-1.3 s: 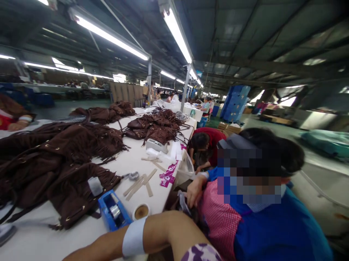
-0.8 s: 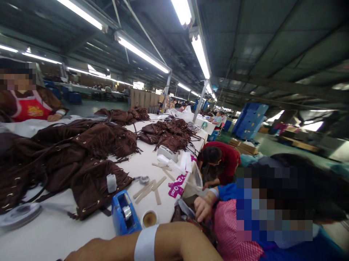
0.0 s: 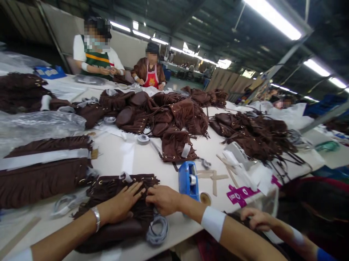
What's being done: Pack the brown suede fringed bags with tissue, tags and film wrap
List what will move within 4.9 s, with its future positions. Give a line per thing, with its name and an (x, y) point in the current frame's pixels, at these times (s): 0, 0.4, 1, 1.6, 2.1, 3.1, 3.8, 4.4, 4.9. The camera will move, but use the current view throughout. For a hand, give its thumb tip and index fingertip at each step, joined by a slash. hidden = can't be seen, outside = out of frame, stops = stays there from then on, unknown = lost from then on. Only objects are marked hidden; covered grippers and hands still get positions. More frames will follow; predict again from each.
brown suede fringed bag: (119, 210) (120, 211) (119, 210) (120, 210) (120, 209) (120, 209) (114, 211) (116, 179) (116, 207)
left hand: (127, 213)/(145, 190) (127, 215)/(148, 194) (126, 213)/(147, 194) (126, 213)/(146, 196) (128, 213)/(145, 196) (130, 213)/(147, 197) (113, 205)/(117, 206) (94, 188)/(106, 180) (98, 187)/(99, 190)
right hand: (157, 210)/(150, 207) (178, 212)/(170, 214) (160, 195)/(159, 195) (153, 189)/(151, 186) (164, 174)/(162, 175) (154, 201)/(146, 196) (119, 197)/(111, 192) unknown

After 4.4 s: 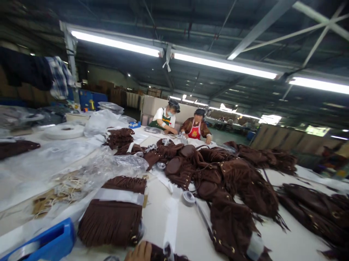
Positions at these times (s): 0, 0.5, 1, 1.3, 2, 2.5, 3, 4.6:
brown suede fringed bag: (161, 254) outside outside outside outside outside outside outside
left hand: (141, 257)/(150, 249) outside outside outside outside outside outside outside

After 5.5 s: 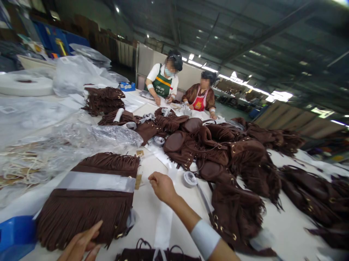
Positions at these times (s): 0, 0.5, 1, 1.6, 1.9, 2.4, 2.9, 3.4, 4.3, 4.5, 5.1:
kraft paper hang tag: (138, 181) (139, 184) (141, 185) (142, 185) (146, 171) (158, 170) (153, 173) stops
right hand: (153, 183)/(150, 181) (145, 180)/(146, 178) (142, 177)/(144, 173) (142, 170)/(143, 166) (146, 159)/(146, 160) (151, 154)/(148, 153) (39, 170)/(37, 157) (27, 147)/(27, 150) (1, 121)/(9, 126) outside outside

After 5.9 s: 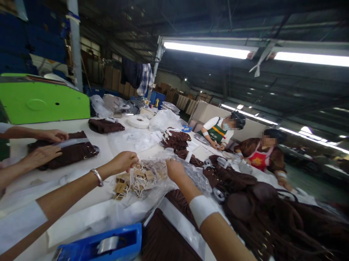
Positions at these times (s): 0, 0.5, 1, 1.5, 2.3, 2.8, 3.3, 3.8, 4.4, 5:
kraft paper hang tag with white string: (161, 170) (141, 176) (172, 210) hidden outside outside outside outside outside outside
left hand: (141, 159)/(136, 164) (154, 153)/(150, 158) (164, 179)/(162, 172) outside outside outside outside outside outside outside
right hand: (167, 166)/(163, 163) (143, 174)/(145, 161) (164, 202)/(166, 199) outside outside outside outside outside outside outside

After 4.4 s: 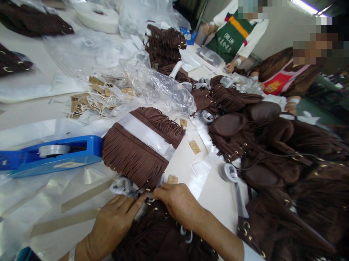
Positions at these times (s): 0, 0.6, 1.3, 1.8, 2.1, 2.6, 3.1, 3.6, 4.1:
brown suede fringed bag: (161, 238) (158, 238) (150, 239) (153, 239) (154, 238) (153, 243) stops
kraft paper hang tag with white string: (172, 180) (172, 180) (171, 181) (171, 181) (172, 182) (171, 183) (171, 184) (170, 184) (160, 192)
left hand: (131, 206)/(146, 195) (137, 202)/(144, 194) (139, 199)/(142, 195) (145, 201)/(148, 203) (145, 202)/(147, 207) (133, 207)/(131, 212) (132, 199)/(137, 194) (142, 204)/(141, 211) (143, 213)/(147, 217)
right hand: (159, 198)/(156, 201) (156, 199)/(155, 202) (154, 201)/(153, 203) (155, 201)/(152, 203) (155, 201)/(152, 204) (156, 200)/(150, 202) (152, 203)/(148, 206) (157, 203)/(150, 207) (172, 187)/(168, 182)

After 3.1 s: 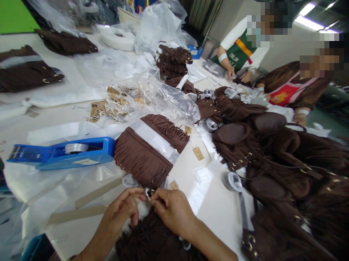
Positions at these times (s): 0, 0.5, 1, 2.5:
kraft paper hang tag with white string: (174, 186) (173, 186) (164, 193) (153, 211)
left hand: (138, 196)/(143, 194) (147, 202)/(145, 209) (148, 211)/(151, 215) (154, 209)/(152, 210)
right hand: (156, 203)/(152, 205) (160, 203)/(154, 206) (175, 190)/(171, 184) (157, 208)/(146, 206)

